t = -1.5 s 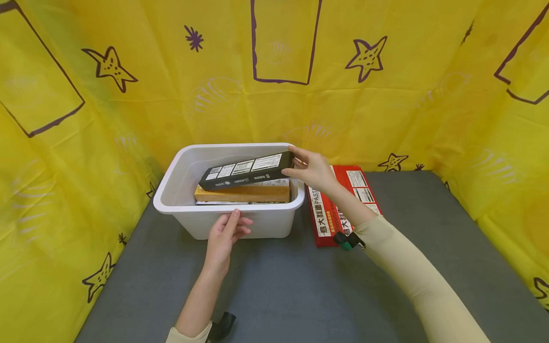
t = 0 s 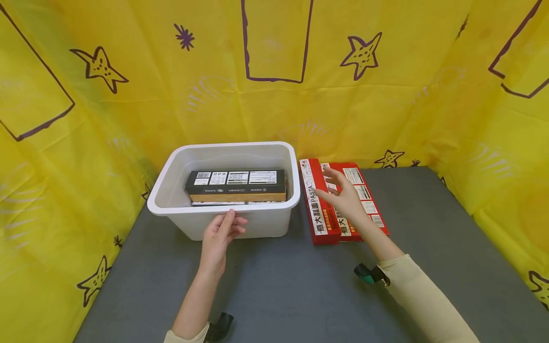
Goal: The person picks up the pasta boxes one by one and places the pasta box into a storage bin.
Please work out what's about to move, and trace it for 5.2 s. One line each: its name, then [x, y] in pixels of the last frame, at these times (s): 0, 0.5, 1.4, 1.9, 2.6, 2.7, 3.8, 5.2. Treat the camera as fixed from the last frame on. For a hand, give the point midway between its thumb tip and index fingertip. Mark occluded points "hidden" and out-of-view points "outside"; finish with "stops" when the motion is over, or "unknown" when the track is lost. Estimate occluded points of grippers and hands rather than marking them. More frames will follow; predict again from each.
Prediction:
red pasta box with white title stripe: [318, 199] [318, 199] [318, 199] [318, 195] [318, 195] [318, 194] [332, 186] [339, 178]
right hand: [318, 179] [325, 194] [324, 217] [321, 223] [322, 223] [322, 223] [346, 202] [371, 189]

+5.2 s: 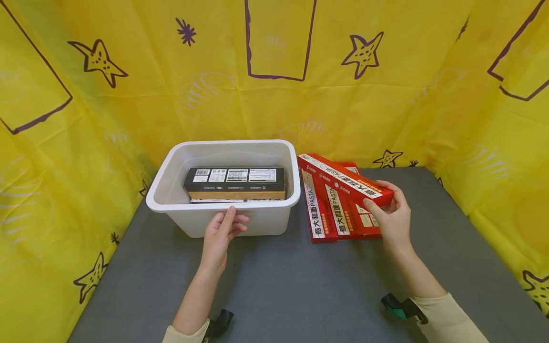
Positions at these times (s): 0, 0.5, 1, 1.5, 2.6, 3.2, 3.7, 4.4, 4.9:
red pasta box with white title stripe: [343, 179] [348, 165] [339, 163] [313, 174] [285, 184] [278, 187] [265, 187] [248, 194] hidden
right hand: [371, 189] [387, 176] [387, 172] [363, 174] [313, 164] [292, 170] [281, 171] [263, 179] [285, 169]

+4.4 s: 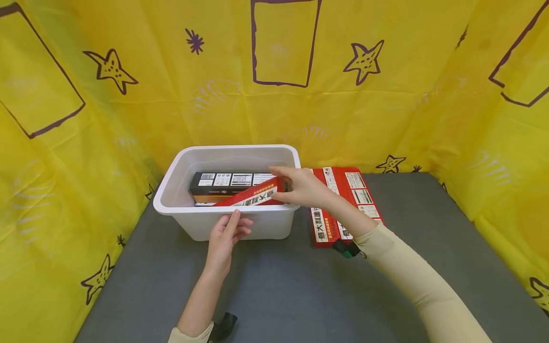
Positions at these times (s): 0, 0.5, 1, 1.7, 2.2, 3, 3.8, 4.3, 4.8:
right hand: [267, 181] [288, 171] [310, 174] [333, 184] [349, 192] [367, 206] [369, 218] stops

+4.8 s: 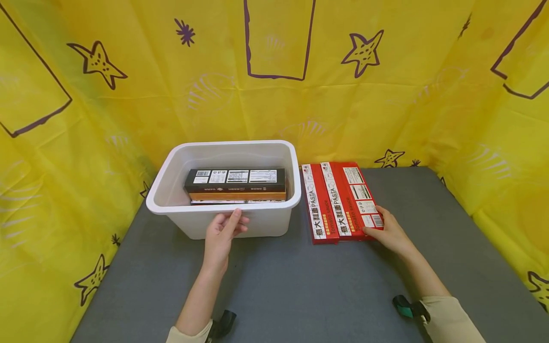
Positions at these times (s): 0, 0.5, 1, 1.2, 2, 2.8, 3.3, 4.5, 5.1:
red pasta box with barcode labels: [361, 196] [361, 194] [364, 195] [364, 195] [364, 196] [367, 194] [371, 191] [381, 188] [382, 183]
right hand: [369, 218] [371, 218] [380, 219] [378, 221] [374, 226] [385, 218] [391, 208] [408, 197] [419, 190]

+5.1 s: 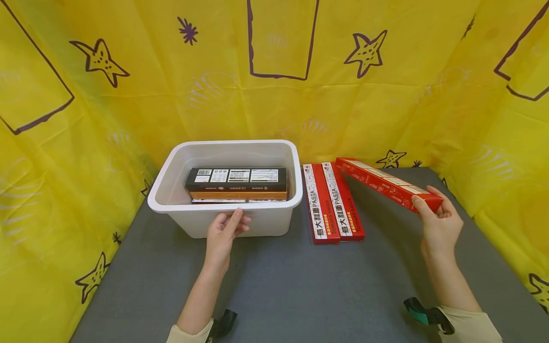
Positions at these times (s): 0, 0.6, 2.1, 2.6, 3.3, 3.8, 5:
red pasta box with barcode labels: [387, 184] [379, 176] [319, 184] [299, 186] [286, 182] [281, 185] [266, 187]
right hand: [420, 191] [426, 183] [379, 177] [352, 171] [321, 161] [305, 166] [290, 167]

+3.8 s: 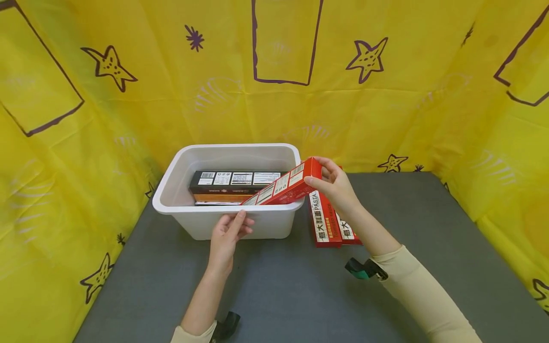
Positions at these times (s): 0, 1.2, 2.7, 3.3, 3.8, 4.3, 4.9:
red pasta box with barcode labels: [283, 187] [268, 189] [243, 202] stops
right hand: [307, 168] [292, 170] [281, 175] [306, 179] [329, 190] [341, 200] [349, 212]

